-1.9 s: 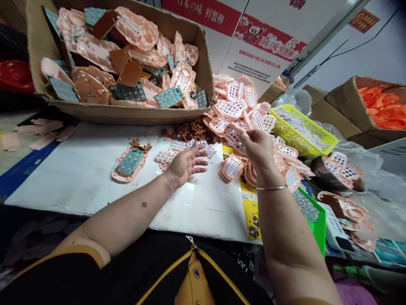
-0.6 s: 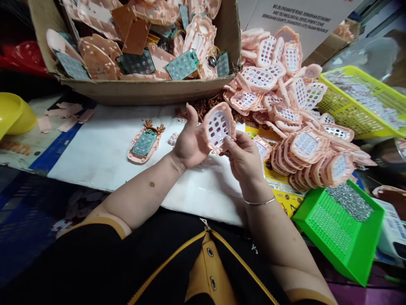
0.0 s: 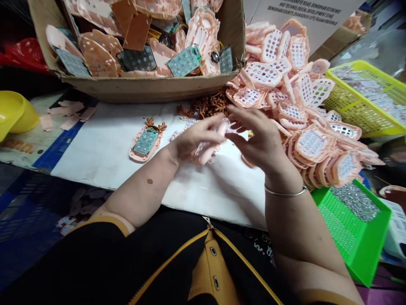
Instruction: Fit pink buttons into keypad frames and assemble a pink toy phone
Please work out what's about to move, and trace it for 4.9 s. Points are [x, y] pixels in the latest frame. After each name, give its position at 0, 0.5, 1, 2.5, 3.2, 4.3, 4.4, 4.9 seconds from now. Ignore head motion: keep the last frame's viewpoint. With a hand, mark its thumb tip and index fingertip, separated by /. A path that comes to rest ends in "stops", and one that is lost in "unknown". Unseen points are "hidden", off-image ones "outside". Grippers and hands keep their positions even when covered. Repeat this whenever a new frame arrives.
pink toy phone front shell: [211, 144] [193, 119] [212, 126] [216, 119] hidden hidden hidden hidden
white keypad button sheet: hidden hidden hidden [252, 127] [251, 134] [240, 135] [240, 139] [226, 140]
left hand: [224, 134]/[235, 122] [183, 93]/[205, 95] [196, 97]/[220, 105] [209, 110]/[230, 118] [216, 130]/[241, 138] [213, 123]/[246, 132] stops
right hand: [228, 131]/[225, 115] [223, 160]/[227, 170] [230, 162]/[222, 161] [254, 124]/[257, 125] [253, 141]/[248, 134] [238, 155]/[224, 144] [245, 153]/[235, 142] [226, 161]/[217, 149]

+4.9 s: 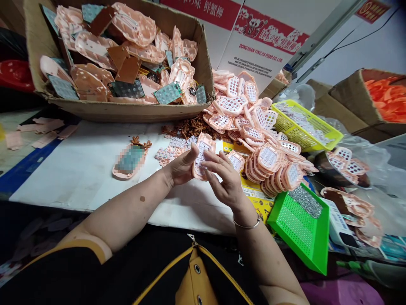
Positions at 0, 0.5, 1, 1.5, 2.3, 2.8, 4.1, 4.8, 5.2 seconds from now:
pink toy phone front shell: [203, 157] [206, 157] [208, 154] [234, 162] stops
pink toy phone front shell: hidden hidden hidden hidden [230, 116] [204, 150] [189, 145] [193, 149] [192, 148]
white keypad button sheet: [203, 156] [207, 153] [206, 152] [233, 159] stops
left hand: [195, 143]/[221, 150] [198, 150]/[222, 156] [200, 150]/[219, 149] [199, 134]/[206, 143] [202, 138]/[204, 147] [188, 132]/[209, 138] [180, 124]/[198, 132] [185, 128]/[202, 134] [185, 129]/[203, 136]
right hand: [206, 174]/[198, 164] [193, 184]/[198, 157] [197, 178]/[195, 161] [230, 172]/[227, 166] [236, 119]/[232, 121] [213, 168]/[205, 162] [210, 162]/[203, 158] [193, 179]/[190, 166] [191, 180]/[189, 164]

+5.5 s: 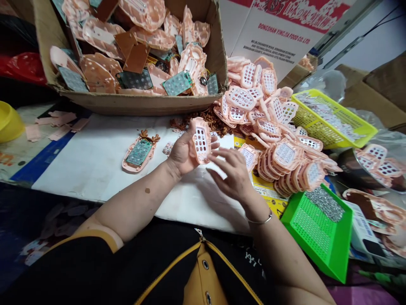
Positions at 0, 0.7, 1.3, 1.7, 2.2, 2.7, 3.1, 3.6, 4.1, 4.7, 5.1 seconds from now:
pink toy phone front shell: [201, 141] [188, 129] [186, 126] [192, 133] [204, 148] [200, 138] [212, 145] [215, 147] [235, 137] [245, 157] [245, 157]
white keypad button sheet: hidden hidden [210, 139] [222, 132] [227, 141] [230, 143] [226, 150] [212, 148] [232, 135] [246, 157] [246, 157]
left hand: [191, 117]/[211, 127] [170, 110]/[197, 121] [165, 107]/[192, 116] [177, 111]/[201, 123] [200, 125]/[218, 147] [187, 113]/[209, 130] [202, 127]/[217, 141] [199, 126]/[223, 141] [195, 119]/[223, 137] [196, 118]/[215, 134] [196, 120]/[211, 134]
right hand: [211, 165]/[208, 154] [230, 123]/[230, 123] [214, 138]/[215, 131] [231, 129]/[233, 131] [229, 148]/[225, 138] [232, 142]/[232, 144] [224, 150]/[222, 150] [209, 162]/[204, 148] [226, 159]/[220, 145] [240, 122]/[240, 125] [248, 111]/[250, 117]

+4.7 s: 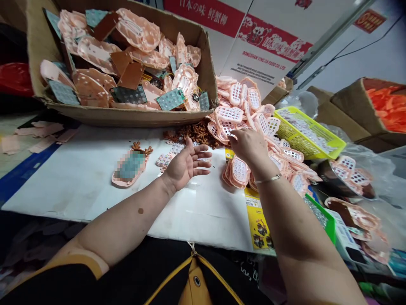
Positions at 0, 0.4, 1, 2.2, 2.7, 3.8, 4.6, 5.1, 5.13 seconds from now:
pink toy phone front shell: [228, 130] [228, 131] [225, 155] [207, 155] [215, 148] [190, 150] [195, 154] [188, 148] [188, 148]
left hand: [189, 134]/[208, 149] [189, 136]/[204, 149] [210, 160]/[202, 144] [212, 173]/[214, 145] [215, 162]/[210, 139] [180, 129]/[195, 140] [182, 137]/[203, 147] [173, 131]/[191, 134] [173, 131]/[192, 134]
right hand: [230, 137]/[230, 139] [237, 127]/[240, 132] [236, 149]/[240, 155] [217, 156]/[209, 154] [217, 155]/[212, 148] [217, 163]/[211, 160] [199, 179]/[197, 163] [203, 180]/[206, 184] [203, 180]/[206, 184]

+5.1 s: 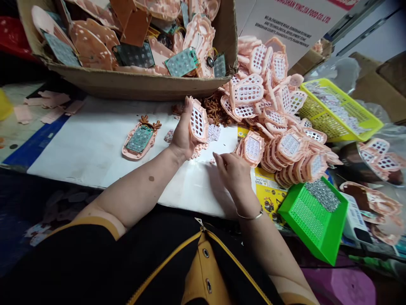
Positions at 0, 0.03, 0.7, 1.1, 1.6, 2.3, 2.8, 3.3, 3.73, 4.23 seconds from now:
pink toy phone front shell: [198, 121] [198, 121] [215, 132] [214, 130] [206, 126] [204, 123] [194, 114] [189, 110] [193, 113] hidden
pink toy phone front shell: [247, 91] [247, 91] [247, 91] [247, 91] [247, 87] [259, 94] [228, 150] [213, 158] stops
white keypad button sheet: hidden hidden hidden hidden hidden hidden hidden [209, 127] [235, 121] [232, 125]
left hand: [182, 99]/[203, 105] [183, 99]/[203, 105] [210, 110]/[224, 119] [208, 112]/[223, 120] [193, 102]/[215, 114] [196, 99]/[212, 114] [176, 93]/[205, 97] [165, 87]/[198, 94] [172, 90]/[204, 97] unknown
right hand: [213, 156]/[215, 160] [212, 156]/[215, 161] [220, 155]/[208, 145] [212, 159]/[208, 148] [238, 109]/[239, 103] [268, 101]/[264, 101] [231, 160]/[228, 153] [214, 136]/[207, 131] [236, 120]/[236, 125] [233, 129]/[234, 124]

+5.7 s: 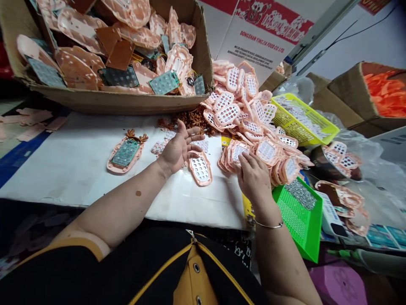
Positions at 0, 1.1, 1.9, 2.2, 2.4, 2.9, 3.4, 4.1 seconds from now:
pink toy phone front shell: [200, 169] [218, 161] [209, 145] [205, 138] [191, 145] [181, 133] [182, 130] [204, 148]
left hand: [180, 117]/[200, 130] [220, 180]/[220, 133] [212, 163]/[211, 129] [210, 147]/[203, 115] [191, 124]/[186, 117] [172, 117]/[182, 114] [172, 113]/[187, 113] [209, 159]/[211, 126]
right hand: [236, 165]/[235, 157] [237, 161]/[230, 170] [220, 139]/[210, 143] [215, 145]/[205, 141] [195, 157]/[190, 148] [186, 171]/[190, 175] [191, 179]/[181, 178] [208, 164]/[205, 170]

